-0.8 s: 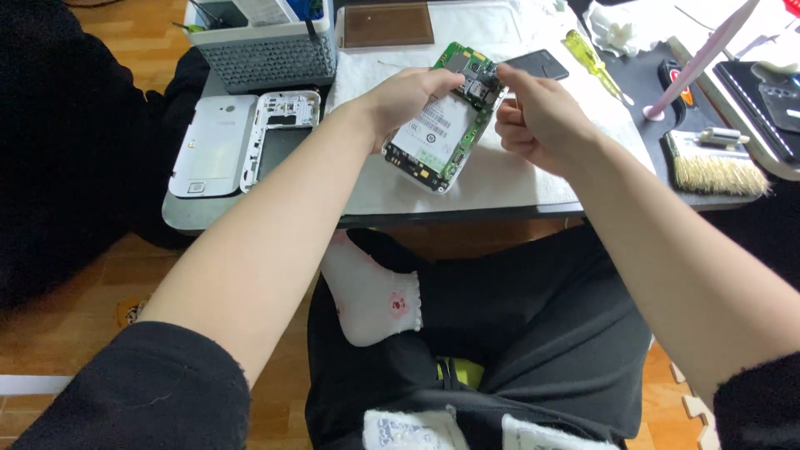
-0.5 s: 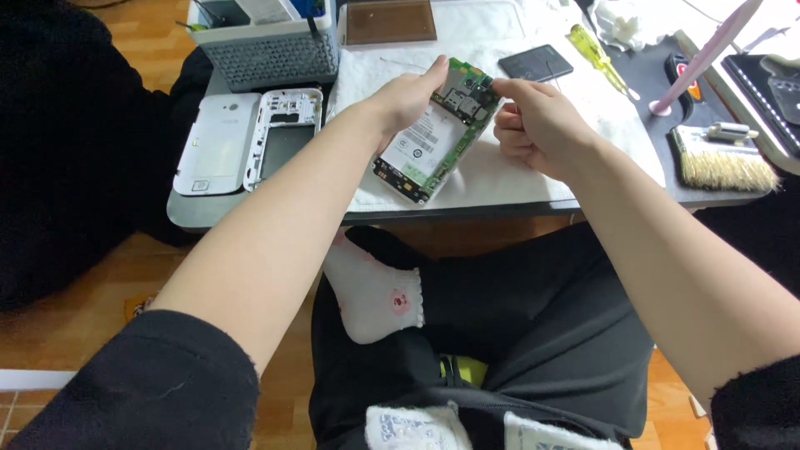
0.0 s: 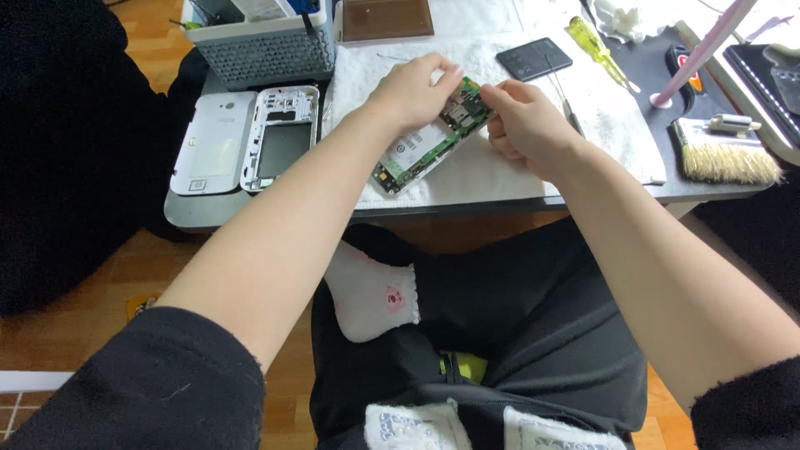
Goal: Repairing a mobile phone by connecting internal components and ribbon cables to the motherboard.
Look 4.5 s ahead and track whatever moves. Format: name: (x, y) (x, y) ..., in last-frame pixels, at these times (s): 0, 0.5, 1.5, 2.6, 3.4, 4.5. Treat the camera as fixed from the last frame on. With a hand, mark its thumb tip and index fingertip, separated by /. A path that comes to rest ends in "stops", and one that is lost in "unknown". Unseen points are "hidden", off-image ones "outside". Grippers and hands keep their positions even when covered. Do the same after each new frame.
opened phone with green motherboard: (432, 135) (435, 120) (419, 126) stops
left hand: (459, 71)/(446, 81) (453, 147)/(450, 73) (469, 143)/(463, 103) (465, 144)/(460, 87) (449, 148)/(459, 95) (454, 149)/(454, 97)
right hand: (484, 85)/(494, 110) (490, 87)/(508, 102) (499, 100)/(500, 108) (483, 132)/(488, 145) (476, 138)/(487, 154) (481, 152)/(480, 148)

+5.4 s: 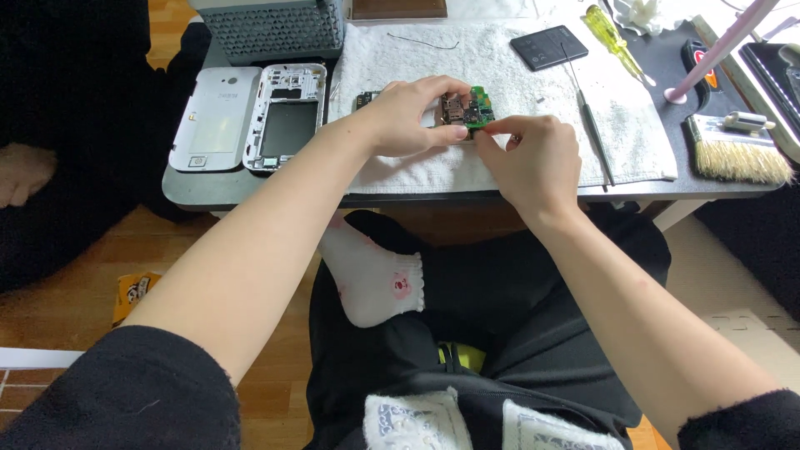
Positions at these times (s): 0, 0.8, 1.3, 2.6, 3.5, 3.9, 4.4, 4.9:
left hand: (464, 133)/(471, 99) (466, 136)/(474, 96) (466, 137)/(472, 100) (465, 141)/(474, 104) (461, 136)/(474, 105) (460, 141)/(472, 86) (375, 133)/(386, 74) (379, 137)/(397, 104)
right hand: (482, 134)/(485, 131) (485, 137)/(485, 133) (470, 139)/(475, 139) (498, 129)/(492, 118) (484, 138)/(478, 133) (478, 127)/(476, 127) (468, 132)/(469, 126) (465, 132)/(457, 105)

